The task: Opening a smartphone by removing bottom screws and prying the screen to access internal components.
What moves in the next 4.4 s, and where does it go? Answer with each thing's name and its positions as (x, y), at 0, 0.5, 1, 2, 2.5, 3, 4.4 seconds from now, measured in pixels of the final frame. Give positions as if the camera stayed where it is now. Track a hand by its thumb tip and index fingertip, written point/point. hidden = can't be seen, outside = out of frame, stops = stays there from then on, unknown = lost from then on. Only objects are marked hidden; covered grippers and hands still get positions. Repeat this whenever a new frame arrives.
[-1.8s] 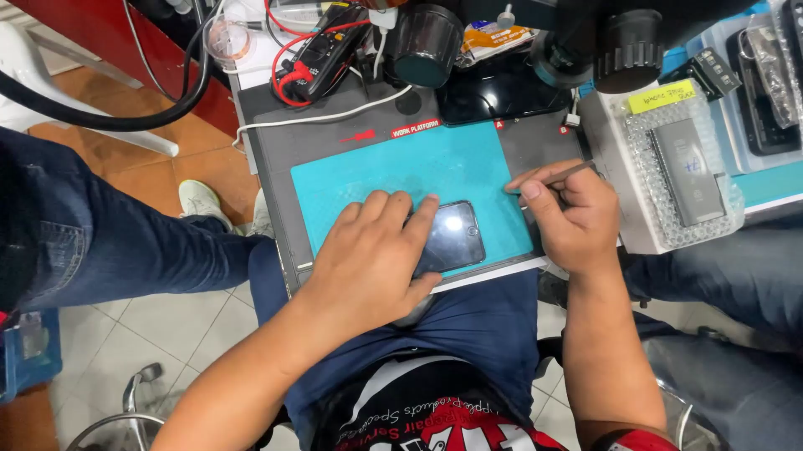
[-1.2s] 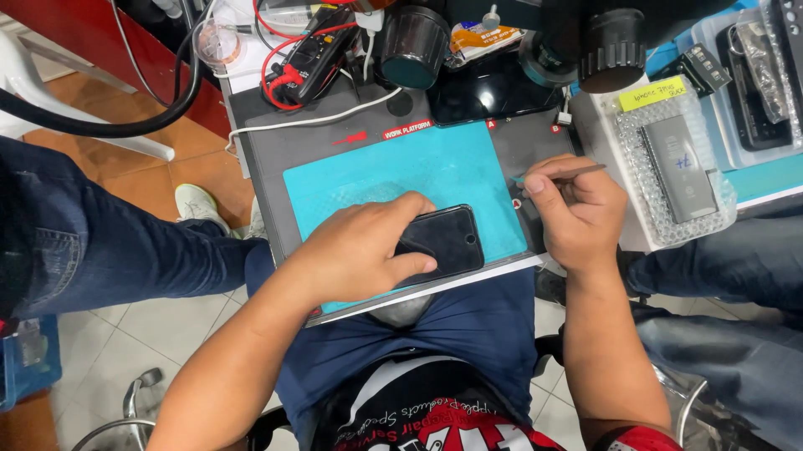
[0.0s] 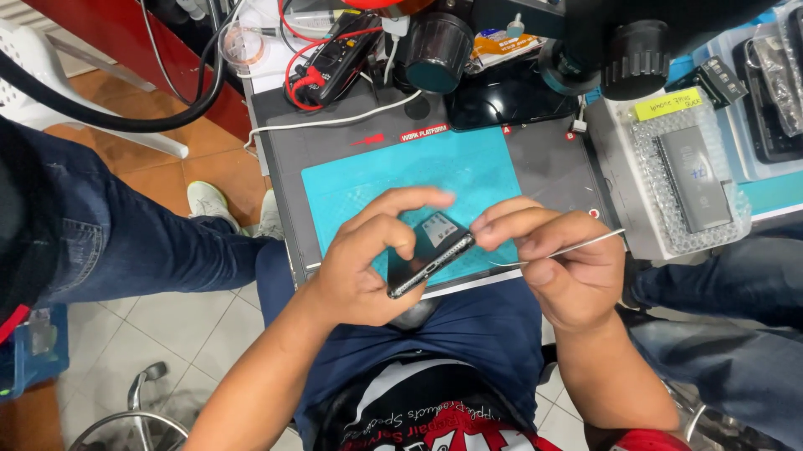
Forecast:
smartphone body: (427, 259) (423, 250) (428, 246) (415, 226) (411, 228) (398, 236) (443, 232)
smartphone screen panel: (422, 251) (415, 248) (425, 246) (413, 226) (408, 228) (396, 236) (439, 230)
thin metal pry tool: (562, 252) (530, 239) (532, 304) (504, 288) (500, 282) (486, 277) (509, 162)
left hand: (422, 266)/(400, 260) (417, 288)/(405, 241) (454, 262)/(414, 197) (452, 258)/(419, 200) (449, 289)/(414, 200) (432, 269)/(400, 203) (477, 337)/(485, 347)
right hand: (537, 269)/(527, 254) (507, 261)/(498, 246) (497, 311)/(506, 298) (476, 290)/(480, 277) (468, 287)/(474, 274) (458, 280)/(463, 273) (445, 252)/(442, 222)

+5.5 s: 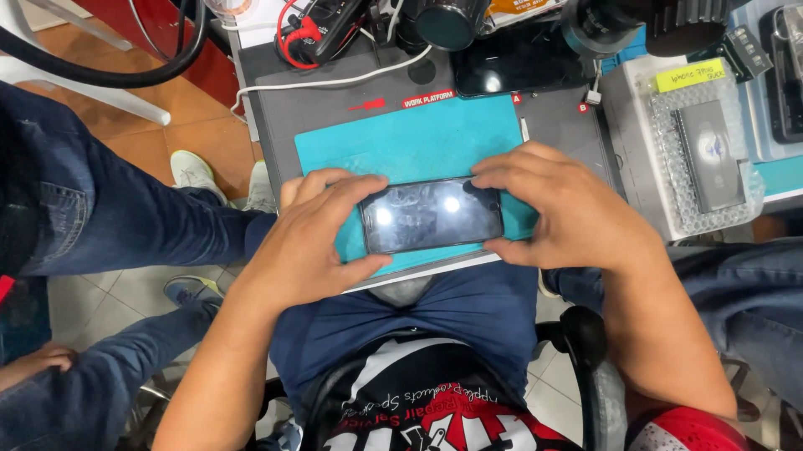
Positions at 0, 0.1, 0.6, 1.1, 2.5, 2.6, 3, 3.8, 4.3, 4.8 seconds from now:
smartphone body: (432, 218) (432, 218) (431, 218) (431, 217) (430, 234) (431, 234) (430, 228) (428, 215) stops
smartphone screen panel: (432, 215) (432, 216) (430, 215) (429, 214) (432, 209) (433, 207) (432, 197) (428, 178) (429, 169) (430, 165)
left hand: (387, 262)/(385, 187) (386, 263)/(384, 186) (373, 263)/(379, 185) (373, 264)/(376, 184) (372, 264)/(377, 182) (371, 264)/(376, 182) (371, 265)/(376, 180) (373, 261)/(366, 166) (373, 260)/(357, 161) (374, 260)/(351, 155)
right hand: (486, 245)/(475, 185) (487, 246)/(475, 182) (480, 243)/(479, 186) (483, 241)/(478, 179) (496, 230)/(480, 175) (494, 226)/(479, 173) (496, 203)/(481, 172) (503, 173)/(478, 166) (505, 160)/(484, 157) (503, 155)/(483, 146)

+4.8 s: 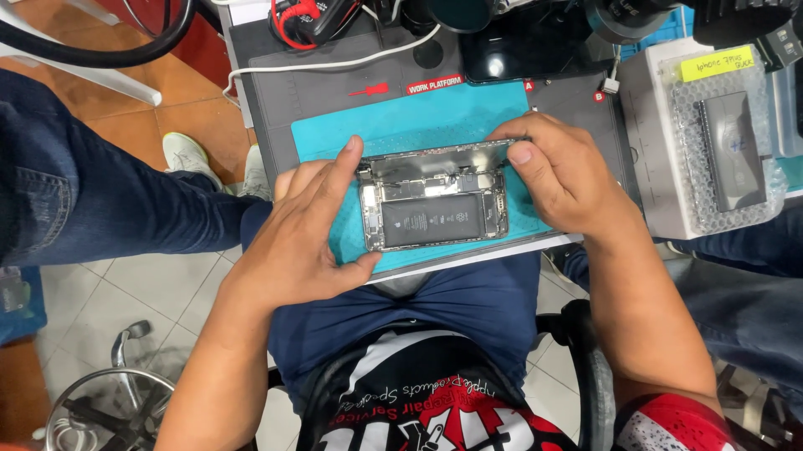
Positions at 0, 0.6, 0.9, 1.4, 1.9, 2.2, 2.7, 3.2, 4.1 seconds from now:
smartphone screen panel: (439, 159) (438, 155) (439, 154) (455, 130) (410, 108) (404, 100) stops
left hand: (376, 256)/(353, 147) (376, 258)/(344, 136) (376, 259)/(343, 137) (375, 259)/(342, 137) (386, 266)/(346, 148) (387, 266)/(345, 147) (388, 265)/(346, 146) (387, 263)/(346, 149) (391, 263)/(372, 165)
right hand: (517, 149)/(494, 137) (506, 160)/(504, 142) (507, 160)/(505, 139) (524, 141)/(525, 125) (476, 115)/(466, 95) (462, 92)/(472, 72) (461, 97)/(471, 72) (564, 111)/(549, 102) (557, 207)/(559, 205)

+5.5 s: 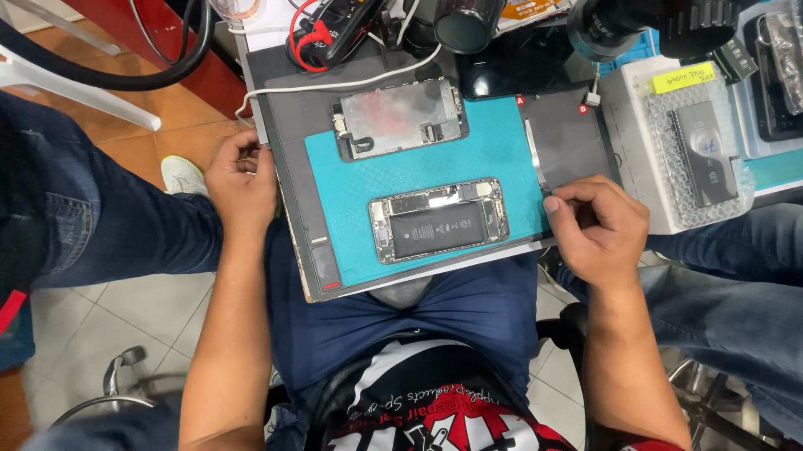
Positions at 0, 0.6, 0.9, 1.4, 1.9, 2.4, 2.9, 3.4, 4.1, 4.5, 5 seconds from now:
small precision screwdriver: hidden hidden hidden hidden hidden hidden (244, 123) (294, 204) (479, 168) (448, 173) (449, 174)
left hand: (264, 148)/(258, 135) (262, 145)/(263, 136) (268, 144)/(264, 135) (248, 123)/(255, 110) (259, 122)/(260, 117) (248, 128)/(248, 122) (239, 129)/(239, 125) (293, 215)/(294, 210) (378, 194)/(389, 176) stops
right hand: (555, 189)/(556, 195) (554, 192)/(555, 198) (553, 191)/(554, 197) (552, 192)/(555, 198) (551, 192)/(554, 198) (552, 192)/(554, 197) (552, 191)/(554, 197) (556, 235)/(558, 225) (462, 196)/(508, 137) (442, 189)/(458, 149) (443, 185)/(457, 150)

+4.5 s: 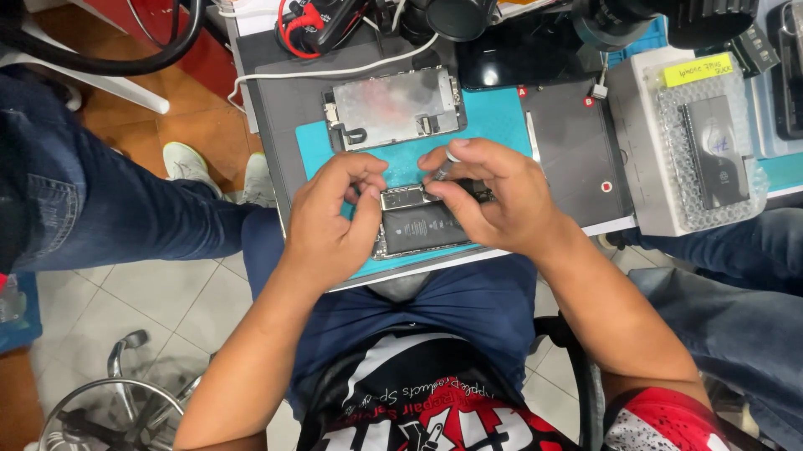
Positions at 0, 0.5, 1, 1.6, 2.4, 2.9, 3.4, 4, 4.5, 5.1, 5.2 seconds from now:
small precision screwdriver: (443, 168) (444, 168) (444, 168) (439, 171) (431, 175) (437, 181) (445, 174) (459, 175) (449, 195) (455, 191) (457, 183)
left hand: (370, 188)/(383, 169) (371, 189)/(384, 170) (370, 187)/(383, 168) (435, 189)/(436, 187) (443, 195)/(428, 141) (405, 195)/(412, 197) (416, 207)/(417, 192) (401, 183)/(398, 195) (405, 184)/(401, 188) (420, 184)/(418, 191) (421, 189)/(418, 191)
right hand: (437, 183)/(453, 142) (439, 180)/(452, 143) (439, 184)/(452, 146) (430, 172)/(421, 175) (425, 189)/(427, 162) (443, 179)/(440, 159) (460, 176)/(462, 139) (460, 180)/(470, 149) (454, 188)/(448, 181) (469, 181)/(457, 172) (449, 195)/(463, 163)

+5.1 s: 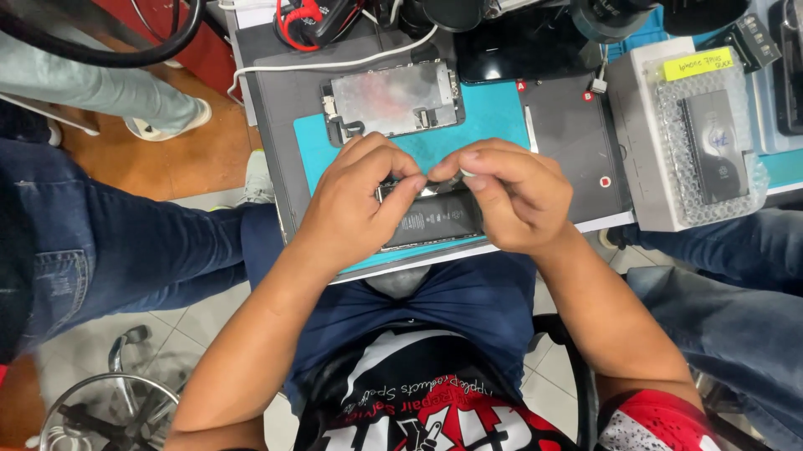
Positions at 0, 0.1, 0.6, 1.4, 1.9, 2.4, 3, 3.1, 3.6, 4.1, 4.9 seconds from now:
small precision screwdriver: (452, 182) (454, 174) (446, 185) (460, 173) (475, 173) (474, 171) (469, 174) (463, 183) (471, 176) (476, 173) (485, 168)
left hand: (418, 176)/(415, 183) (418, 181)/(416, 183) (419, 186)/(419, 186) (421, 193)/(419, 192) (420, 195)/(420, 200) (420, 193)/(420, 198) (420, 193)/(420, 198) (420, 193)/(420, 198) (421, 193)/(421, 198) stops
right hand: (465, 172)/(453, 162) (446, 186)/(459, 154) (460, 183)/(455, 170) (474, 177)/(491, 136) (487, 181)/(521, 142) (481, 173)/(500, 140) (464, 181)/(473, 167) (475, 180)/(467, 170) (473, 182)/(491, 163) (466, 187)/(494, 151) (494, 178)/(521, 140)

